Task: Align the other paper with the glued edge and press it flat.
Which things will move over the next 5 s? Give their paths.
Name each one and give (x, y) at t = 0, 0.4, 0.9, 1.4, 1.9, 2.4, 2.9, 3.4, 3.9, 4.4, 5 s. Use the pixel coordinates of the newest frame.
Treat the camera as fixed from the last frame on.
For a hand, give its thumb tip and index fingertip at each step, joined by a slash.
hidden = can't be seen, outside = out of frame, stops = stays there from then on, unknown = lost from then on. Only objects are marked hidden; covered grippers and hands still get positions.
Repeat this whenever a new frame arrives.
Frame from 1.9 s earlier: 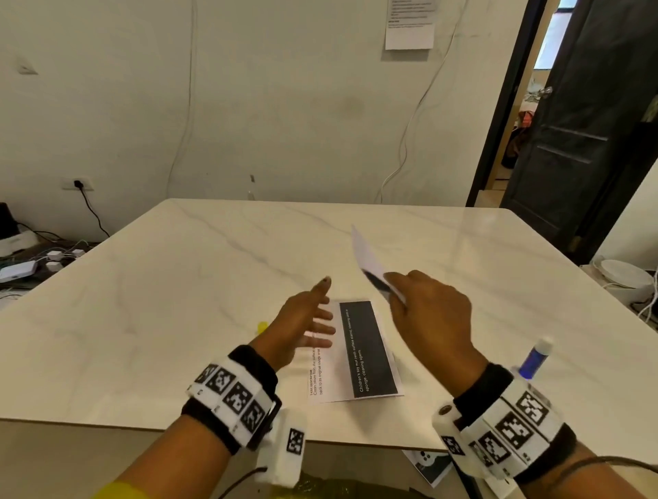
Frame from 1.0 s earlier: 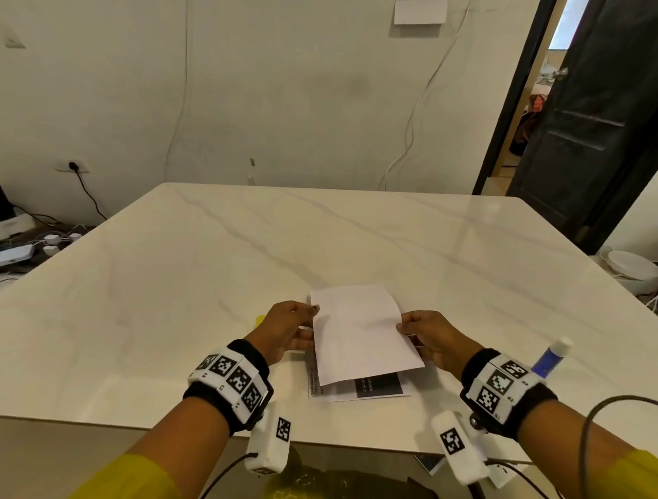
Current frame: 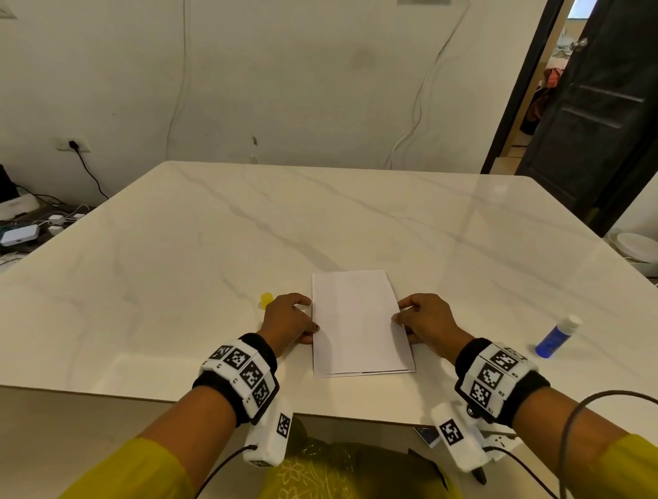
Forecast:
white paper sheet: (358, 322) (358, 323) (358, 324) (360, 323) (361, 321) (359, 322) (360, 323) (359, 324) (359, 323) (370, 314) (394, 313)
left hand: (316, 330)/(311, 305) (316, 331)/(312, 306) (316, 332)/(315, 310) (315, 332)/(317, 314) (329, 329)/(323, 314) (329, 335)/(319, 303) (327, 345)/(319, 306) (323, 364)/(317, 307) (322, 365)/(317, 314) (344, 300)/(333, 267) (373, 216)/(368, 207)
right hand: (394, 315)/(396, 309) (398, 330)/(397, 309) (398, 333)/(399, 311) (400, 335)/(404, 300) (400, 333)/(403, 302) (400, 336)/(398, 313) (399, 336)/(396, 313) (396, 333)/(404, 320) (389, 318)/(398, 316) (396, 307)/(398, 293) (424, 300)/(414, 286)

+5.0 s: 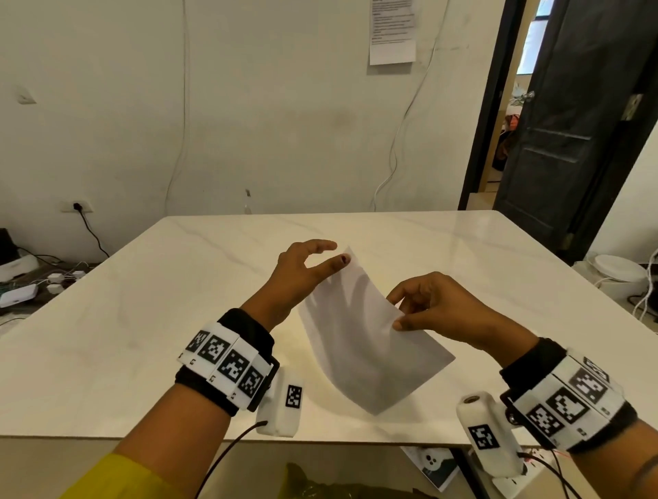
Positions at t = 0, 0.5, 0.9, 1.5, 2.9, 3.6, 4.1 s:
white paper sheet: (368, 334) (358, 343) (356, 336) (354, 341) (343, 328) (345, 340) (331, 340)
left hand: (344, 254)/(341, 246) (336, 268)/(334, 273) (346, 268)/(344, 272) (345, 269)/(341, 270) (321, 243)/(316, 217) (357, 287)/(353, 286) (325, 291)/(327, 292)
right hand: (392, 321)/(382, 309) (395, 324)/(387, 316) (357, 268)/(353, 272) (350, 265)/(345, 268) (372, 282)/(369, 286) (355, 291)/(351, 290) (390, 291)/(389, 287)

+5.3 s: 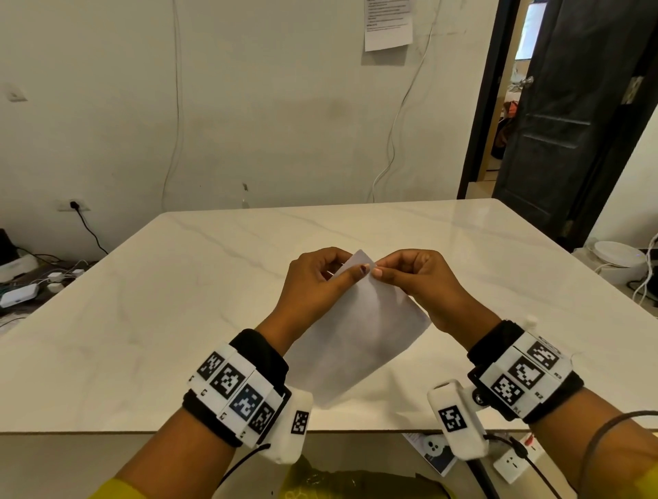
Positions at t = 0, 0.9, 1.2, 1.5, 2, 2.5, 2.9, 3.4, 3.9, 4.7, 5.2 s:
white paper sheet: (352, 329) (336, 318) (351, 310) (356, 298) (355, 305) (352, 311) (335, 303) (339, 305) (332, 312) stops
left hand: (363, 262)/(360, 262) (310, 241)/(316, 240) (350, 242)/(338, 212) (360, 247)/(358, 246) (330, 244)/(335, 247) (334, 241)/(334, 249) (292, 234)/(296, 240) (361, 270)/(361, 256) (353, 263)/(354, 265) (349, 259)/(350, 263) (344, 253)/(346, 255)
right hand: (374, 268)/(372, 268) (393, 272)/(390, 269) (375, 258)/(373, 251) (364, 248)/(366, 229) (371, 269)/(368, 266) (362, 270)/(357, 268) (380, 279)/(377, 277) (365, 270)/(359, 270) (379, 260)/(378, 261) (386, 255)/(383, 258) (384, 258)/(383, 262)

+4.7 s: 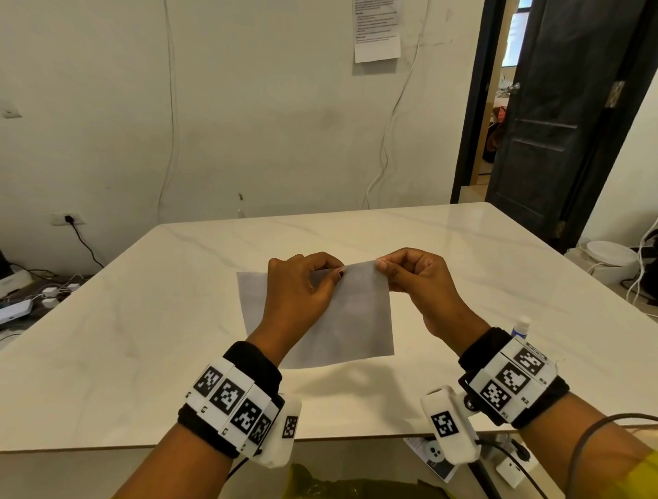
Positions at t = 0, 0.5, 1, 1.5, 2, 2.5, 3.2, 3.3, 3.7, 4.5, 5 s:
white paper sheet: (329, 317) (329, 315) (335, 319) (320, 326) (311, 312) (316, 311) (323, 307) (314, 300) (327, 305) (303, 307) (300, 304)
left hand: (343, 266)/(345, 269) (338, 260)/(340, 262) (366, 254)/(367, 256) (340, 245)/(346, 245) (320, 235)/(325, 230) (294, 234)/(298, 233) (267, 235)/(242, 224) (314, 233)/(295, 209) (330, 236)/(331, 240) (268, 220)/(271, 219) (243, 225)/(245, 223)
right hand: (379, 261)/(377, 264) (378, 264)/(377, 268) (363, 261)/(362, 261) (365, 289)/(366, 285) (378, 304)/(375, 300) (381, 281)/(372, 275) (356, 247)/(355, 246) (344, 246)/(341, 246) (338, 250)/(332, 245) (363, 293)/(363, 295) (376, 293)/(374, 294)

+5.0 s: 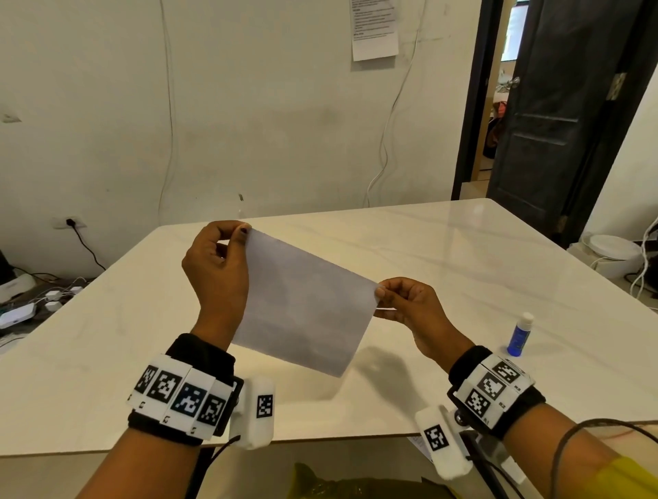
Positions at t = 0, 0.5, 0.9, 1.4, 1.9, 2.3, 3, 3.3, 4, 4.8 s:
white paper sheet: (300, 303) (285, 298) (290, 309) (307, 318) (307, 329) (291, 326) (299, 317) (307, 313) (293, 330) (361, 344)
left hand: (241, 225)/(244, 224) (225, 237)/(231, 236) (219, 246)/(224, 244) (231, 246)/(224, 232) (321, 266)/(326, 270) (289, 250)/(292, 251) (235, 246)/(226, 231) (319, 257)/(321, 261) (239, 255)/(243, 250) (305, 317)/(305, 319)
right hand: (376, 291)/(374, 292) (358, 280)/(359, 268) (355, 280)/(349, 280) (344, 275)/(342, 273) (330, 282)/(324, 281) (349, 304)/(346, 304) (347, 274)/(349, 279) (323, 274)/(320, 275) (363, 314)/(361, 315) (403, 316)/(403, 309)

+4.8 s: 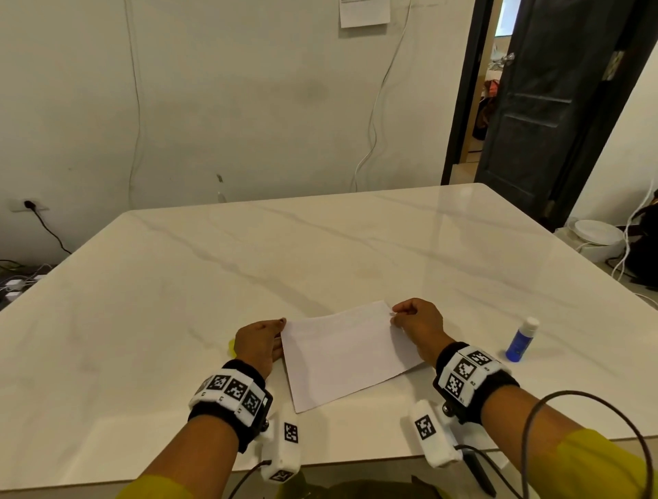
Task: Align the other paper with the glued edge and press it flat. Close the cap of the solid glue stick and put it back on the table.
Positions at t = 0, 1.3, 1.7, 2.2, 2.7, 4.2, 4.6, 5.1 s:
white paper sheet: (347, 352) (333, 377) stops
blue glue stick: (521, 341) (521, 341) (521, 341) (473, 325) (331, 344) (332, 327) (330, 324) (328, 332)
left hand: (285, 320)/(285, 322) (278, 297)/(283, 301) (244, 363)/(240, 335) (245, 350)/(239, 347) (313, 372)/(318, 372) (324, 353)/(312, 357) (323, 348)/(323, 348) (323, 350)/(336, 359)
right hand: (394, 318)/(394, 311) (459, 309)/(468, 303) (498, 338)/(544, 360) (463, 321)/(457, 333) (320, 350)/(321, 337) (319, 331)/(320, 321) (324, 328)/(316, 313) (327, 330)/(311, 315)

